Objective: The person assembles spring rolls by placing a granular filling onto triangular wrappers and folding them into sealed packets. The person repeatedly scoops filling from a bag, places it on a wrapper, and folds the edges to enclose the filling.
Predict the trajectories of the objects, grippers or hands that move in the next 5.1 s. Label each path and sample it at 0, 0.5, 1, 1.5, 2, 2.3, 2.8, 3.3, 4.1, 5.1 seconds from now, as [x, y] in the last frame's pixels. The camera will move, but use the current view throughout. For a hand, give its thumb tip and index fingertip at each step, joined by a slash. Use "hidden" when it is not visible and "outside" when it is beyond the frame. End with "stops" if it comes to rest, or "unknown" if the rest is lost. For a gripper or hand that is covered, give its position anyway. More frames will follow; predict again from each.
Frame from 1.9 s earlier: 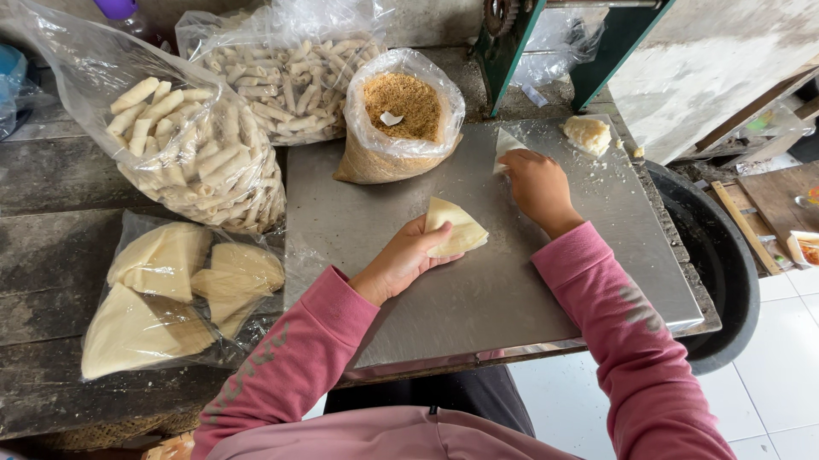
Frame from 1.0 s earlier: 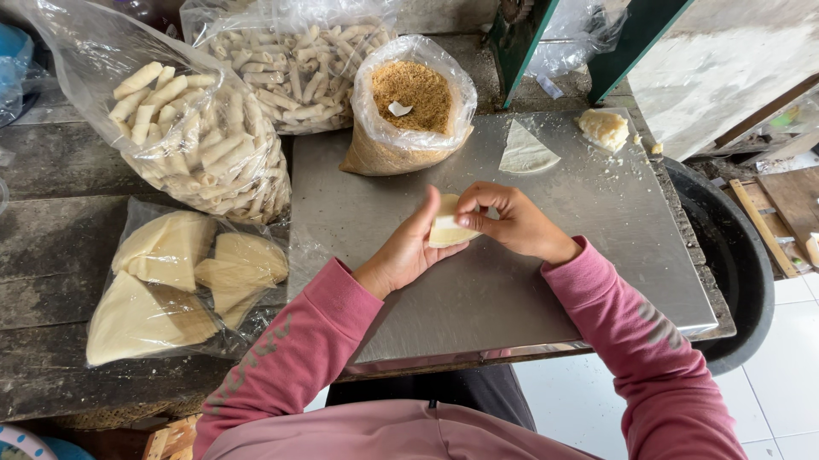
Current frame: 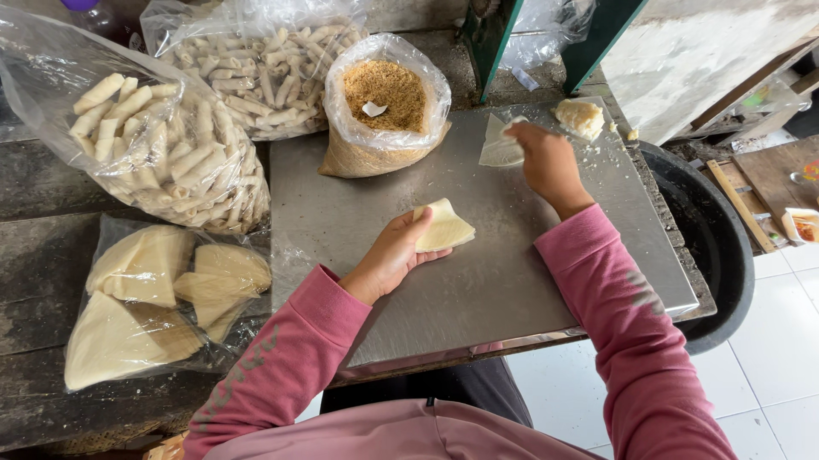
stack of triangular wrappers: [443, 227] [440, 226] [438, 224] [427, 220] [428, 218] [425, 219] [427, 216] [444, 222] [441, 223] [429, 220]
thin triangular wrapper: hidden hidden hidden hidden hidden hidden [434, 214] [532, 121] [506, 150] [515, 155]
left hand: [424, 208]/[445, 212] [415, 201]/[441, 212] [412, 197]/[441, 210] [389, 186]/[447, 203] [388, 183]/[451, 201] [420, 206]/[448, 202] [428, 219]/[443, 204] [432, 221]/[447, 211] [416, 202]/[445, 209] [411, 196]/[446, 205]
right hand: [525, 137]/[510, 129] [524, 161]/[499, 148] [502, 160]/[493, 151] [438, 244]/[430, 224] [436, 240]/[432, 225] [437, 230]/[432, 222] [438, 224]/[431, 214] [538, 131]/[525, 123] [492, 173]/[489, 155] [443, 236]/[437, 229]

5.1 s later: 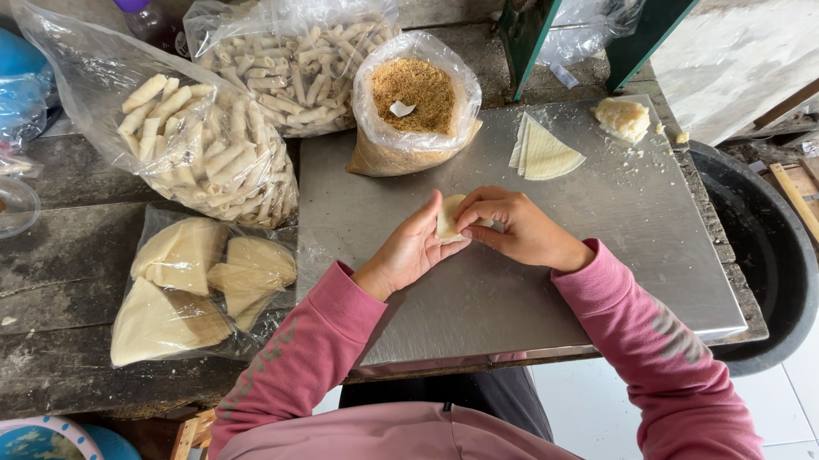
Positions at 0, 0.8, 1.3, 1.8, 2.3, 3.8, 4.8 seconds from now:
stack of triangular wrappers: [452, 218] [452, 212] [454, 212] [455, 215] [451, 215] [466, 222] [471, 224]
thin triangular wrapper: hidden hidden hidden hidden [457, 219] [546, 152] hidden
left hand: [435, 195]/[471, 204] [457, 244]/[470, 202] [462, 239]/[470, 206] [461, 248]/[472, 208] [459, 226]/[467, 205] [426, 191]/[475, 207] [456, 216]/[472, 213]
right hand: [465, 236]/[459, 228] [467, 232]/[463, 222] [473, 218]/[464, 214] [469, 239]/[461, 222] [462, 219]/[458, 210] [508, 208]/[508, 167] [544, 149]/[538, 146]

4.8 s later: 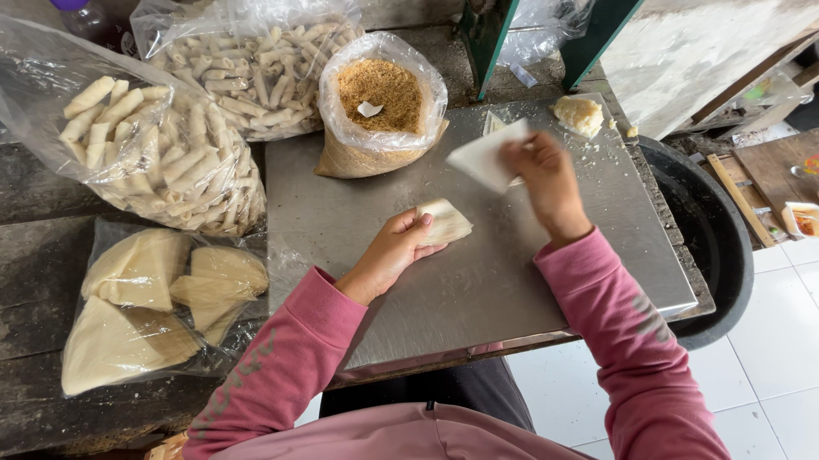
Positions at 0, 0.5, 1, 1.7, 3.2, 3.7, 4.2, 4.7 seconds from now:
stack of triangular wrappers: [443, 224] [444, 225] [441, 224] [433, 219] [436, 230] [446, 227] [446, 225] [516, 187]
thin triangular wrapper: [489, 156] [517, 159] [523, 164] [523, 164] [523, 164] hidden hidden hidden
thin triangular wrapper: hidden hidden hidden hidden [438, 215] [524, 171] [522, 169] hidden
left hand: [428, 216]/[443, 213] [427, 215]/[444, 214] [413, 200]/[446, 211] [400, 193]/[450, 203] [432, 222]/[447, 221] [428, 213]/[448, 216] [429, 213]/[448, 212] [511, 198]/[508, 167]
right hand: [510, 149]/[504, 146] [525, 165]/[515, 160] [504, 193]/[501, 164] [441, 247]/[435, 229] [439, 229]/[437, 215] [537, 164]/[526, 153] [527, 184]/[520, 174] [524, 165]/[518, 161]

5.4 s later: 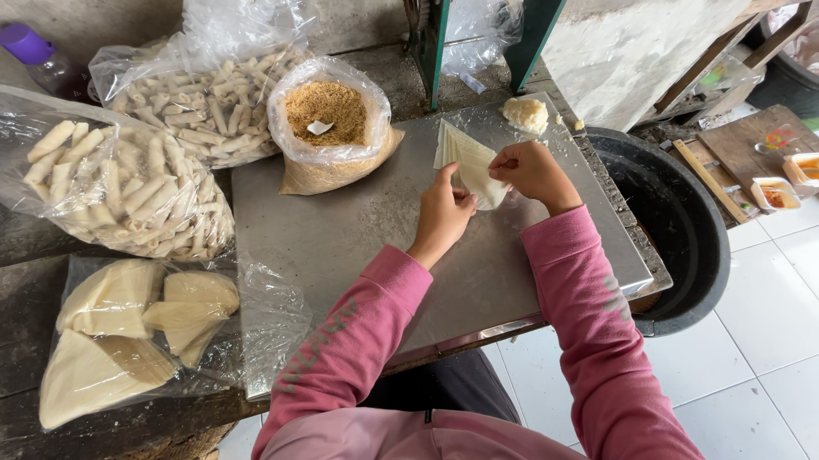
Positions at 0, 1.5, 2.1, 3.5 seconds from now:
left hand: [475, 195]/[458, 164] [500, 213]/[483, 172] [504, 221]/[486, 172] [503, 225]/[484, 178]
right hand: [491, 173]/[493, 169] [554, 143]/[542, 120] [555, 150]/[527, 133] [510, 160]/[467, 164]

